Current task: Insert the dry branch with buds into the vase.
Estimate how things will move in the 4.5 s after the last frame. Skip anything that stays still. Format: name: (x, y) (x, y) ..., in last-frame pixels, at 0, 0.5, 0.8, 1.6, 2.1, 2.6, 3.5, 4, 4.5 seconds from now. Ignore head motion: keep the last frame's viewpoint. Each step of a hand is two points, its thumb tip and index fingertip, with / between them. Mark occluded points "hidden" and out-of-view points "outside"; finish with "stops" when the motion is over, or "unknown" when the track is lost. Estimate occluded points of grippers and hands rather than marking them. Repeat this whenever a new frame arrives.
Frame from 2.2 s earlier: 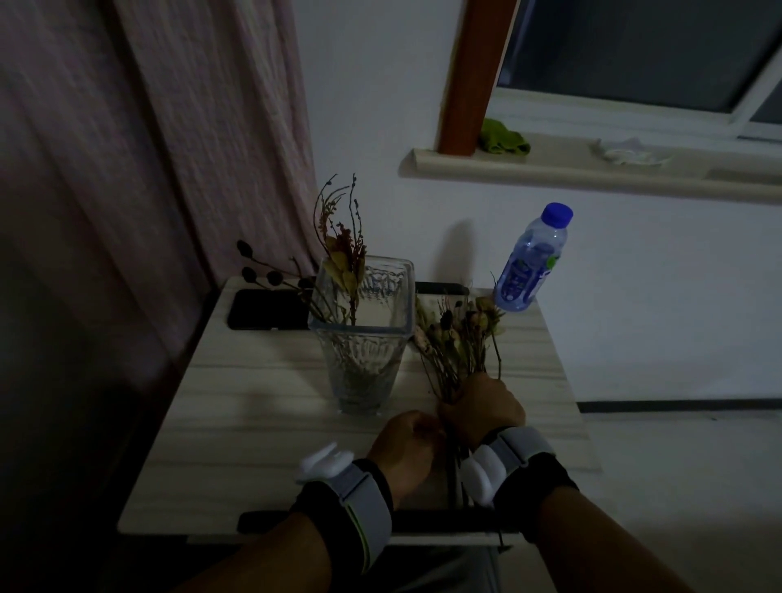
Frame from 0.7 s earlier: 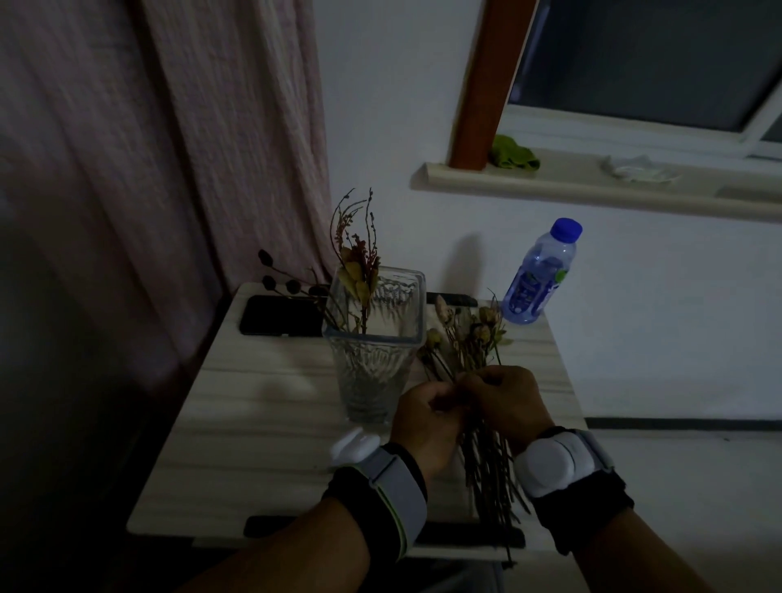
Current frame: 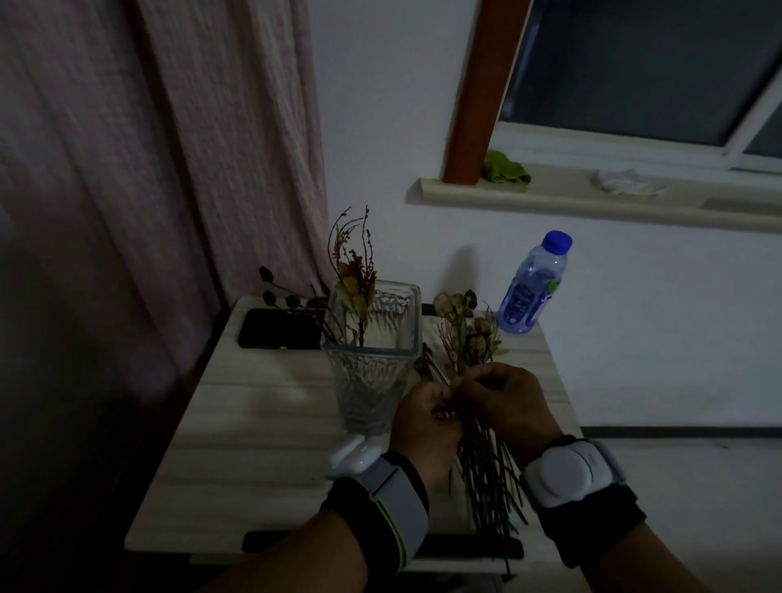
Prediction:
thin dry branch with buds: hidden hidden (480, 278) (447, 231) (414, 183) (442, 121) (448, 118) (420, 210) (400, 256)
dark red dried rose: (464, 342) (478, 309) (499, 288) (464, 116) (402, 92) (373, 87) (282, 37) (237, 128) (250, 162)
pale pink dried rose: (461, 345) (475, 309) (495, 288) (462, 116) (410, 93) (378, 93) (284, 48) (236, 136) (249, 169)
greenish dried rose: (458, 355) (473, 316) (492, 293) (456, 135) (377, 114) (350, 105) (258, 65) (218, 143) (232, 176)
left hand: (474, 418)/(467, 403) (486, 386)/(496, 357) (507, 342)/(524, 322) (484, 184)/(515, 173) (385, 141)/(418, 140) (356, 134)/(388, 122) (270, 96)/(307, 97) (227, 165)/(259, 163) (238, 196)/(268, 192)
right hand: (454, 380)/(459, 384) (476, 346)/(476, 348) (491, 314)/(490, 314) (464, 149)/(468, 157) (408, 105)/(400, 112) (465, 103)/(476, 109) (479, 57)/(463, 70) (418, 215)/(406, 233) (394, 258)/(387, 267)

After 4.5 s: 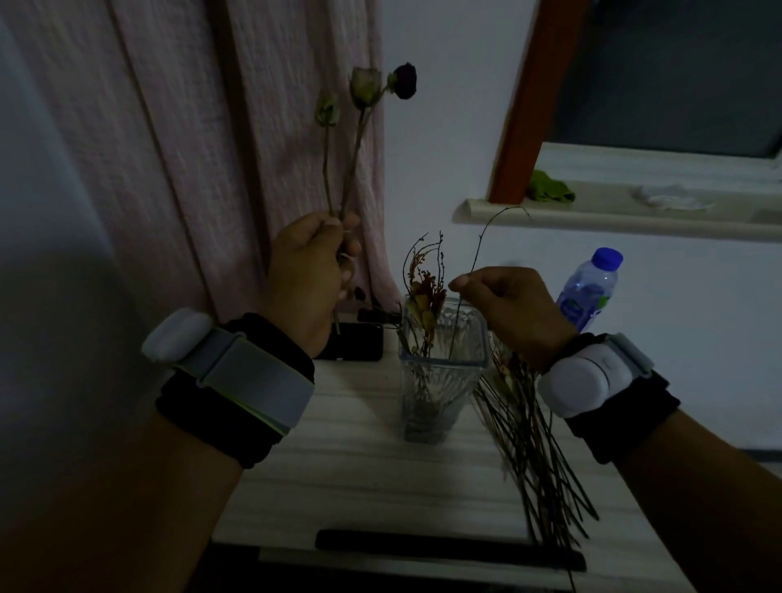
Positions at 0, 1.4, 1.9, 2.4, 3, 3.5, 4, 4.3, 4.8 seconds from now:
thin dry branch with buds: (469, 275) (437, 310) (437, 310) (437, 310) (437, 310) (437, 310) (437, 302) (439, 302) (449, 296)
dark red dried rose: (346, 196) (351, 193) (354, 155) (418, 138) (371, 158) (374, 179) (370, 184) stops
pale pink dried rose: (345, 202) (349, 203) (353, 162) (414, 144) (367, 165) (370, 185) (366, 190) stops
greenish dried rose: (330, 208) (333, 207) (335, 168) (388, 154) (343, 173) (350, 193) (345, 198) stops
left hand: (333, 225)/(360, 221) (338, 225)/(362, 221) (344, 183)/(365, 193) (393, 167)/(411, 184) (354, 186)/(373, 198) (357, 205)/(375, 217) (352, 209)/(370, 222) stops
right hand: (460, 276)/(452, 284) (460, 271)/(456, 272) (490, 188)/(482, 197) (432, 117)/(424, 151) (469, 248)/(468, 262) (446, 273)/(439, 268) (441, 275)/(431, 279) (440, 275)/(432, 284) (450, 277)/(446, 276)

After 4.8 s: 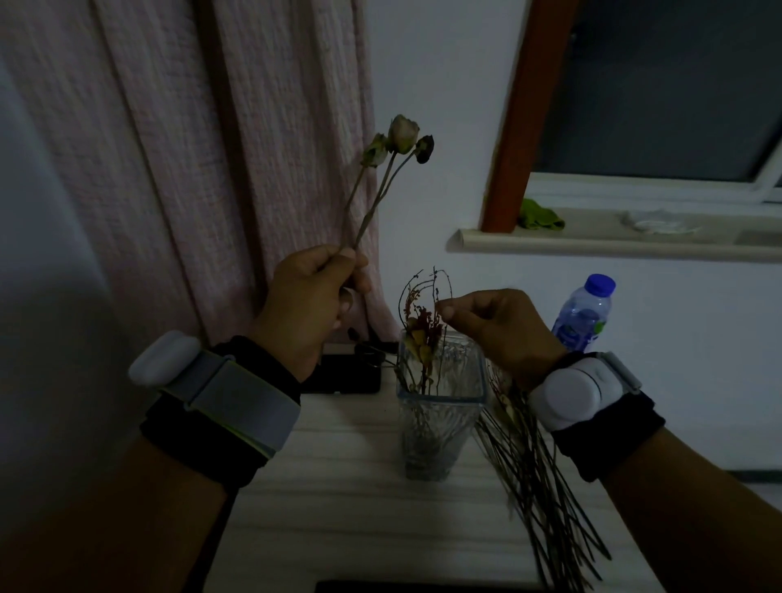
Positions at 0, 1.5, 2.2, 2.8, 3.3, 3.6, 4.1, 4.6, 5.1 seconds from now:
thin dry branch with buds: (445, 333) (434, 344) stops
dark red dried rose: (364, 227) (367, 227) (373, 191) (393, 198) (442, 169) (515, 90) (556, 206) (467, 317) (450, 334)
pale pink dried rose: (360, 234) (364, 234) (365, 205) (345, 218) (356, 216) (348, 214) (351, 231) (349, 248) (351, 257)
greenish dried rose: (340, 242) (344, 242) (345, 212) (328, 215) (342, 216) (331, 213) (331, 232) (330, 249) (334, 259)
left hand: (348, 251)/(366, 264) (351, 251)/(369, 264) (353, 226)/(366, 237) (337, 228)/(357, 242) (352, 222)/(370, 244) (336, 226)/(355, 239) (339, 243)/(359, 252) (338, 260)/(356, 268) (341, 269)/(359, 275)
right hand: (445, 310)/(442, 310) (464, 278)/(457, 291) (388, 168)/(378, 198) (420, 165)/(412, 175) (500, 123)/(482, 131) (598, 37)/(579, 44) (591, 166)/(573, 179) (476, 293)/(471, 301) (453, 322)/(449, 327)

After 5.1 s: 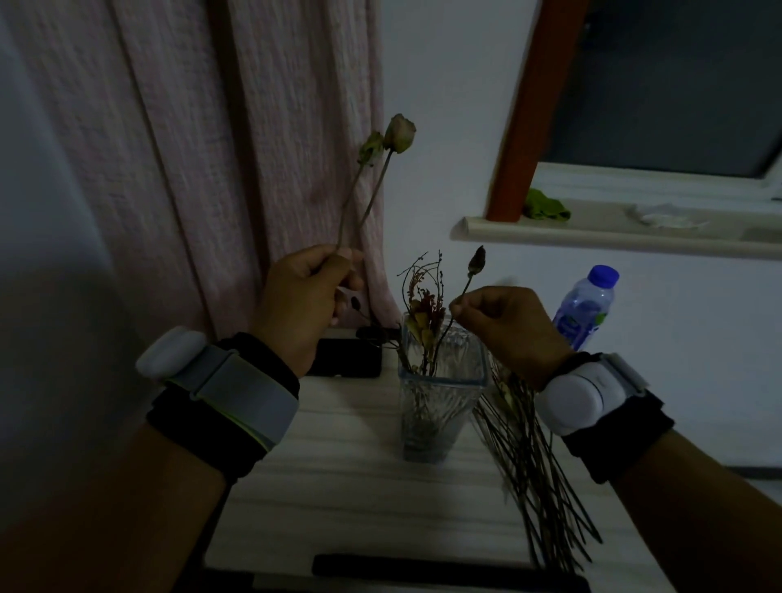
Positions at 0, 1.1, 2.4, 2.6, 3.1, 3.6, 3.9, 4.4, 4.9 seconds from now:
dark red dried rose: (452, 318) (438, 353) (445, 348) (455, 348) (461, 348) (465, 352) (467, 354) (466, 355) (456, 357)
pale pink dried rose: (357, 237) (359, 242) (363, 245) (363, 245) (363, 246) stops
greenish dried rose: (340, 238) (342, 244) (345, 249) (346, 248) (346, 249) stops
left hand: (346, 249)/(364, 255) (349, 254)/(367, 260) (352, 258)/(369, 263) (353, 257)/(370, 263) (353, 257)/(371, 264) (352, 264)/(369, 269) stops
right hand: (456, 306)/(452, 312) (456, 309)/(453, 309) (449, 303)/(421, 291) (453, 303)/(430, 293) (466, 313)/(445, 290) (453, 310)/(442, 297) (457, 312)/(449, 302) (469, 309)/(453, 301) (483, 310)/(461, 318)

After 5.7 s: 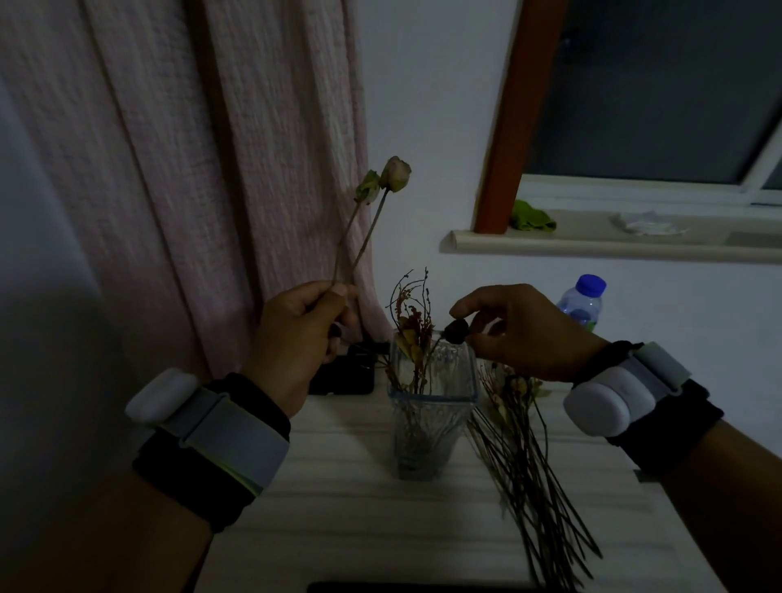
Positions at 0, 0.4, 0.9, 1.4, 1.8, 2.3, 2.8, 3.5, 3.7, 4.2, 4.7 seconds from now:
pale pink dried rose: (351, 271) (351, 272) (348, 256) (362, 209) (369, 212) (401, 206) (527, 215) (528, 256) (513, 275) (449, 364) (438, 381)
greenish dried rose: (335, 275) (334, 276) (330, 260) (350, 208) (351, 216) (320, 218) (327, 255) (316, 274) (322, 278) stops
left hand: (341, 285)/(359, 290) (341, 287)/(359, 291) (339, 271)/(356, 275) (354, 222)/(378, 231) (351, 229)/(376, 239) (327, 232)/(349, 237) (337, 266)/(355, 272) (322, 283)/(341, 283) (327, 286)/(346, 287) stops
right hand: (465, 337)/(451, 314) (469, 331)/(456, 310) (479, 265)/(471, 255) (406, 167)/(398, 186) (409, 157)/(397, 176) (472, 119)/(459, 134) (601, 109)/(584, 127) (579, 182)/(561, 198) (546, 218)/(532, 227) (470, 309)/(465, 324) (445, 331)/(447, 341)

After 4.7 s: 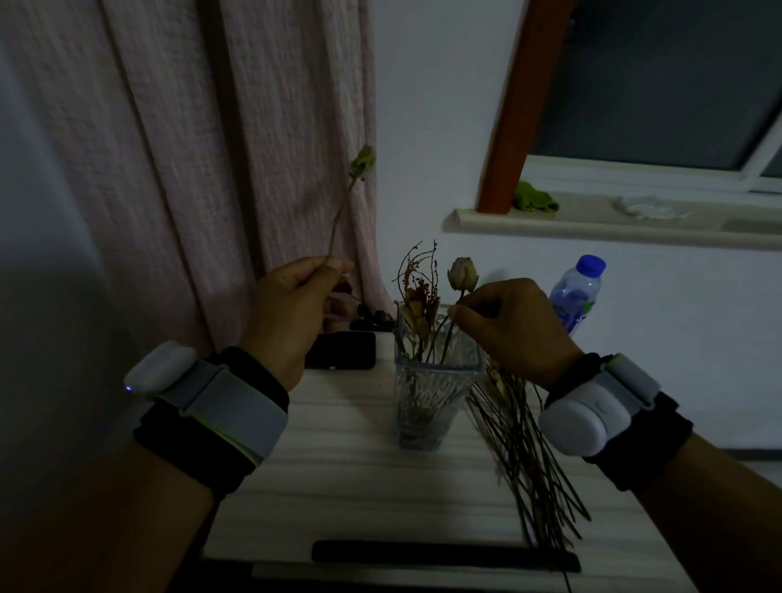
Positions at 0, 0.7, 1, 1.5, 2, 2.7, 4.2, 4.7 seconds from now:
greenish dried rose: (330, 251) (333, 254) (332, 255) (331, 257) (315, 249) (360, 161) (565, 198) (469, 315)
left hand: (334, 261)/(352, 261) (337, 263)/(355, 265) (340, 263)/(356, 265) (339, 263)/(355, 264) (324, 254)/(339, 250) (353, 187)/(377, 177) (326, 272)/(337, 271) (336, 310)/(348, 310)
right hand: (451, 303)/(453, 314) (441, 303)/(450, 314) (441, 303)/(449, 317) (439, 302)/(453, 316) (481, 281)/(499, 300) (398, 108)/(392, 143) (674, 62)/(645, 105) (514, 267)/(502, 284)

